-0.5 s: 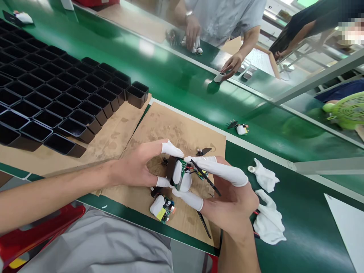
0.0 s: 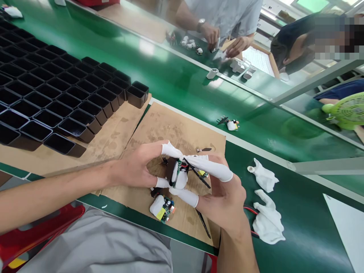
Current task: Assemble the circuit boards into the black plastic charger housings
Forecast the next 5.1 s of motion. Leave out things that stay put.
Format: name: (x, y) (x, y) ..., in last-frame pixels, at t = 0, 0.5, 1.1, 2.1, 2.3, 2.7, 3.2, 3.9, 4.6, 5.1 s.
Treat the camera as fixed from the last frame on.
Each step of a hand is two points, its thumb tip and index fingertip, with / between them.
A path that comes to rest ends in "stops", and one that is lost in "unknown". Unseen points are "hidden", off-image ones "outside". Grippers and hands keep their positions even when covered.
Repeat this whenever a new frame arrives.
black plastic charger housing: (172, 171) (174, 171) (175, 170) (155, 200) (141, 213) (161, 239) outside (153, 228) (114, 178) (119, 183)
circuit board with black plug cover: (179, 174) (179, 174) (178, 173) (167, 194) (154, 207) hidden hidden hidden (117, 175) (125, 180)
left hand: (173, 185)/(185, 161) (171, 184)/(181, 162) (173, 180)/(184, 159) (156, 201)/(160, 181) (143, 212)/(143, 199) (148, 272)/(140, 240) outside/(158, 238) (154, 254)/(147, 200) (115, 183)/(114, 181) (123, 186)/(124, 170)
right hand: (174, 189)/(191, 160) (167, 188)/(183, 152) (186, 169)/(189, 156) (158, 222)/(165, 244) (151, 228)/(144, 258) (176, 232)/(166, 215) unknown

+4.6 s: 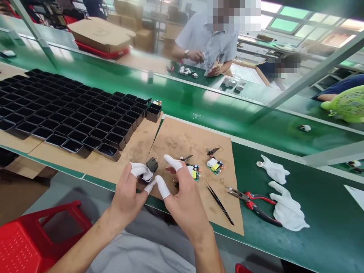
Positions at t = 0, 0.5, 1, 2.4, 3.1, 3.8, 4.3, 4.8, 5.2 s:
black plastic charger housing: (148, 174) (147, 177) (146, 177) (144, 172) (177, 175) (148, 167) (168, 143) (203, 108) (198, 106)
circuit board with black plug cover: (150, 171) (156, 175) (157, 176) (161, 166) hidden hidden hidden hidden hidden
left hand: (148, 179)/(149, 174) (152, 183)/(153, 169) (151, 182)/(151, 176) (150, 184)/(153, 176) (147, 179)/(142, 161) (130, 168)/(135, 161) (143, 175)/(144, 166) unknown
right hand: (161, 177)/(161, 158) (151, 172)/(159, 164) (153, 181)/(157, 167) (161, 186)/(150, 171) (200, 177)/(192, 169) (156, 179)/(147, 174) (178, 149)/(182, 137) (201, 106)/(204, 102) (219, 156)/(227, 159)

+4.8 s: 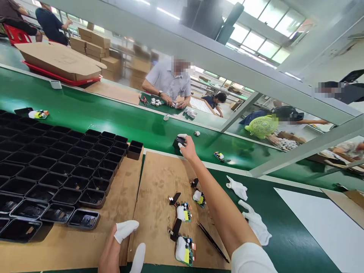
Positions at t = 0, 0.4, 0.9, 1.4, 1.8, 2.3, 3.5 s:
black plastic charger housing: (179, 143) (176, 144) (176, 144) (177, 146) (176, 148) (101, 124) (101, 124)
circuit board with black plug cover: (220, 156) (220, 156) (220, 156) (220, 156) (220, 156) (220, 156) (213, 169)
circuit board with black plug cover: (198, 197) (198, 197) (199, 189) (199, 191) (200, 189) (206, 186) (196, 188)
right hand: (175, 138)/(177, 134) (198, 186)/(204, 188) (194, 192)/(196, 184) (195, 194)/(197, 188) (196, 193)/(199, 186) (203, 189)/(205, 180) (216, 175)/(204, 171)

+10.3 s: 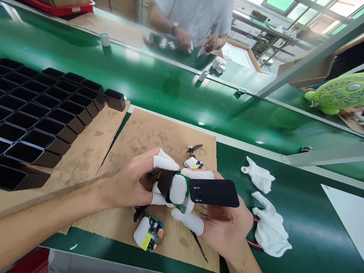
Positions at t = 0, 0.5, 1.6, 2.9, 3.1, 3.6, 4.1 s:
circuit board with black plug cover: (180, 190) (184, 191) (180, 192) (180, 191) (195, 197) (180, 193) (176, 195)
left hand: (174, 202)/(183, 173) (175, 199)/(180, 174) (174, 200)/(182, 174) (175, 201)/(181, 175) (175, 201)/(179, 175) (173, 200)/(183, 177) (171, 201)/(178, 179)
right hand: (170, 217)/(194, 184) (173, 219)/(198, 181) (172, 218)/(196, 181) (173, 217)/(194, 181) (179, 219)/(206, 175) (173, 217)/(199, 180) (165, 207)/(179, 176)

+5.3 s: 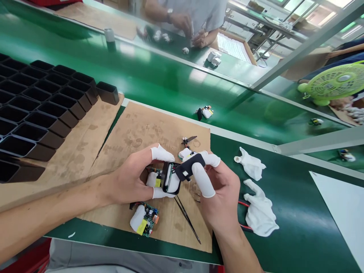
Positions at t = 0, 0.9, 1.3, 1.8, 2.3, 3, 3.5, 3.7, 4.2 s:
black plastic charger housing: (170, 178) (165, 165) (160, 161) (165, 156) (167, 190) (171, 177) (150, 150) (135, 143) (132, 146)
circuit board with black plug cover: (173, 180) (169, 166) (169, 160) (179, 149) hidden hidden hidden (142, 132) (134, 145)
left hand: (173, 195)/(175, 166) (164, 174)/(167, 154) (161, 169)/(160, 151) (165, 170)/(161, 145) (148, 232)/(168, 169) (164, 214)/(164, 168) (152, 173)/(144, 134) (131, 152)/(129, 143) (139, 162)/(135, 134)
right hand: (184, 166)/(186, 163) (180, 189)/(195, 178) (170, 180)/(174, 165) (177, 165)/(185, 159) (186, 189)/(162, 174) (178, 177)/(157, 166) (196, 173)/(194, 163) (156, 146)/(161, 127) (140, 143)/(138, 138)

